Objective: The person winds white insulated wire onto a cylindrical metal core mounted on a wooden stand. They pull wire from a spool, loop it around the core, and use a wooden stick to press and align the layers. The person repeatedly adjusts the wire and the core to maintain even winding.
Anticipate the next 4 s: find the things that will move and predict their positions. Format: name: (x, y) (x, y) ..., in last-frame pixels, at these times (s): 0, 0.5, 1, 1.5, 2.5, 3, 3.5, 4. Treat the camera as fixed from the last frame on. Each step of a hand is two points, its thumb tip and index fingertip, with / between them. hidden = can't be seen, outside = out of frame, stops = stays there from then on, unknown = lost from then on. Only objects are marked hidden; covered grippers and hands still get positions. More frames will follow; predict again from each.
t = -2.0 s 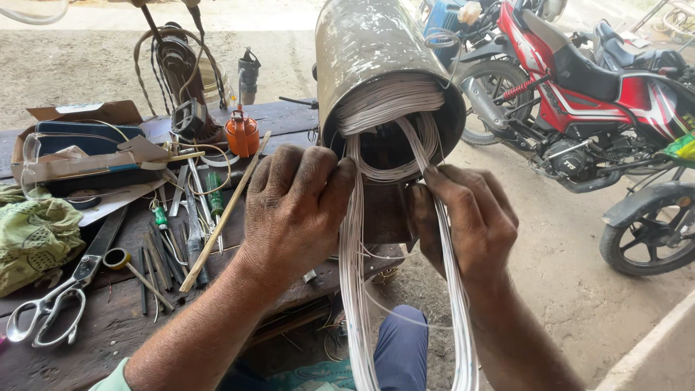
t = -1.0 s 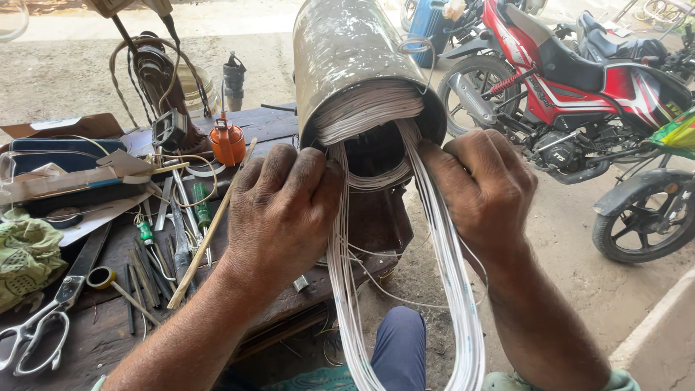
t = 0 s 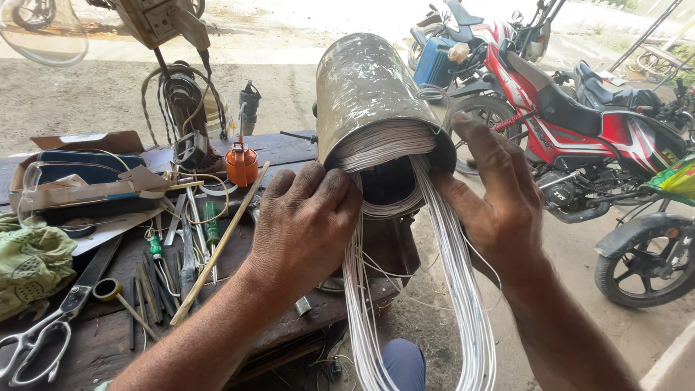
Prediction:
white wire coil: (415, 293) (415, 289) (406, 285) (398, 284) (391, 270) (384, 267) (393, 266) (398, 247)
left hand: (343, 211)/(348, 190) (349, 201)/(346, 187) (338, 201)/(331, 193) (337, 220)/(333, 209) (333, 224)/(329, 212) (334, 215)/(343, 192) (339, 274)/(342, 254) (343, 250)/(356, 234)
right hand: (431, 172)/(462, 113) (431, 155)/(451, 105) (433, 157)/(441, 100) (430, 178)/(448, 120) (420, 185)/(446, 124) (412, 190)/(421, 137) (423, 189)/(436, 149) (407, 180)/(405, 161)

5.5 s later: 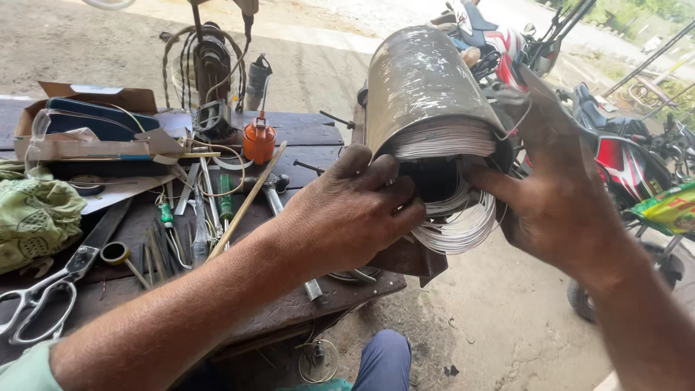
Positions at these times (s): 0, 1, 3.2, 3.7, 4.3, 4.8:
white wire coil: (456, 217) (460, 208) (503, 235) (504, 224) (498, 222) (497, 210)
left hand: (390, 229)/(414, 211) (402, 222)/(407, 207) (463, 268)/(452, 241) (452, 253)/(447, 224) (469, 268)/(458, 240) (454, 238)/(457, 221)
right hand: (480, 182)/(466, 166) (481, 180)/(485, 144) (514, 165)/(528, 161) unknown

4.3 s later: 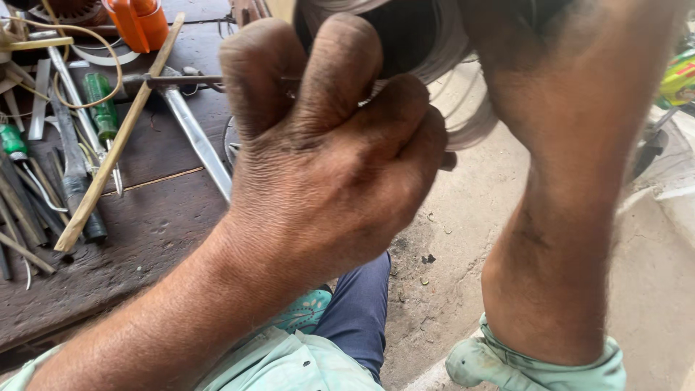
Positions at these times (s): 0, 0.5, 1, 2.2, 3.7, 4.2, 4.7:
white wire coil: (462, 98) (461, 76) (439, 86) (438, 76) (479, 63) (470, 73) (436, 68)
left hand: (411, 178)/(395, 134) (387, 131)/(391, 102) (384, 142)/(388, 102) (387, 121)/(368, 82) (427, 107)/(421, 90) (411, 130)/(411, 96) (381, 146)/(383, 87)
right hand: (495, 20)/outside (512, 20)/outside (457, 61)/(446, 43) (482, 38)/(473, 5) unknown

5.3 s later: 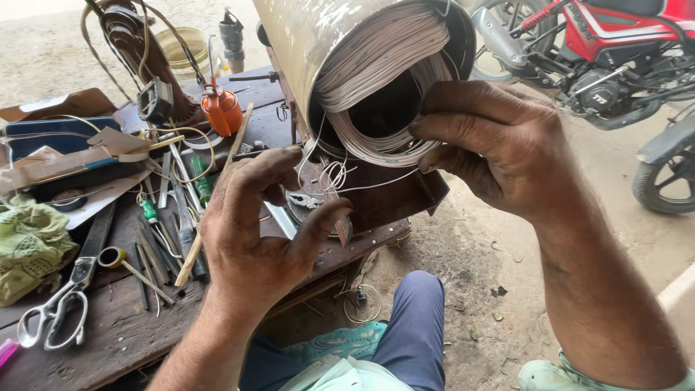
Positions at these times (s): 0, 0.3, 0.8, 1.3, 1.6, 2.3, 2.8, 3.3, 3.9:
white wire coil: (386, 141) (383, 138) (392, 139) (395, 137) (392, 141) (395, 145) (396, 139) (401, 138) (394, 141)
left hand: (337, 203)/(294, 159) (317, 198)/(293, 158) (320, 186)/(302, 139) (362, 180)/(331, 131) (289, 193)/(261, 158) (309, 185)/(344, 168) (347, 198)/(384, 182) (372, 209)/(401, 188) (317, 213)/(282, 158)
right hand: (417, 164)/(419, 126) (410, 155)/(417, 125) (387, 200)/(399, 189) (412, 231)/(446, 217) (432, 211)/(474, 168) (416, 219)/(430, 184) (454, 222)/(438, 200) (452, 222)/(437, 212) (434, 198)/(432, 152)

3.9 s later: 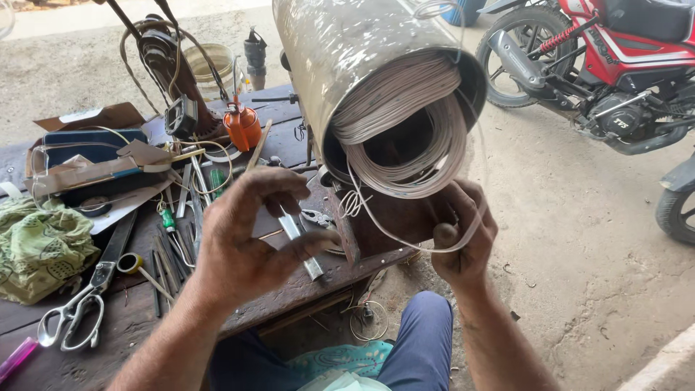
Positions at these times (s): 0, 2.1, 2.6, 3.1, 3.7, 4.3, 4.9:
cylindrical metal motor core: (380, 76) (325, 175) (323, 178) (334, 185) (339, 128) (339, 128) (335, 47)
dark brown swivel stand: (389, 223) (319, 230) (321, 228) (328, 233) (337, 219) (337, 219) (375, 196)
long wooden stick: (254, 157) (254, 157) (254, 157) (254, 157) (197, 257) (479, 151) (472, 262)
right hand: (444, 226)/(444, 180) (325, 183)/(337, 159) (328, 199)/(328, 164) (334, 207)/(337, 182) (401, 275)/(426, 254) (445, 310)/(454, 295) (442, 373)/(446, 282)

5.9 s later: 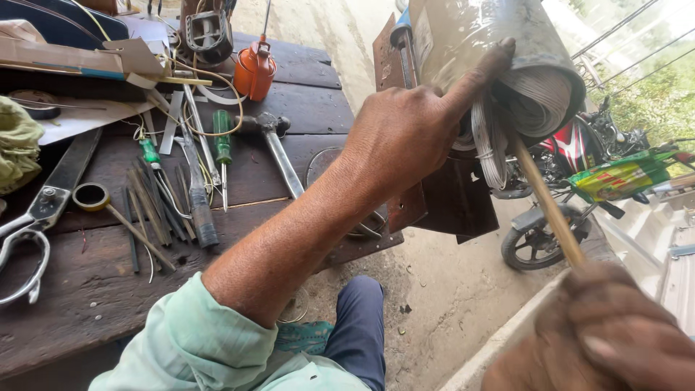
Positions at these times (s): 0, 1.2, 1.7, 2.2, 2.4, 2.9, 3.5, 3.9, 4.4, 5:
cylindrical metal motor core: (500, 60) (523, 106) (456, 110) (515, 99) (509, 84) (489, 75) (497, 60) stops
dark brown swivel stand: (443, 193) (438, 201) (382, 192) (421, 197) (418, 193) (414, 195) (419, 197) (420, 201) (424, 203) (412, 199)
long wooden stick: (576, 255) (514, 249) (527, 257) (593, 273) (652, 259) (669, 223) (595, 279) (634, 241) (601, 255) (628, 263)
left hand: (452, 109)/(500, 39) (470, 113)/(509, 65) (444, 100)/(443, 88) (467, 72)/(505, 43) (452, 121)/(473, 23) (438, 126)/(434, 24) (432, 122)/(436, 27) (424, 125)/(437, 32) (437, 127)/(441, 31) (431, 119)/(439, 29)
right hand: (629, 371)/(587, 322) outside/(559, 326) (649, 359)/(590, 324) (692, 319)/(602, 255) outside/(650, 223) outside/(608, 166) outside/(574, 276) outside/(615, 203) outside/(584, 234) (643, 199)/(559, 166)

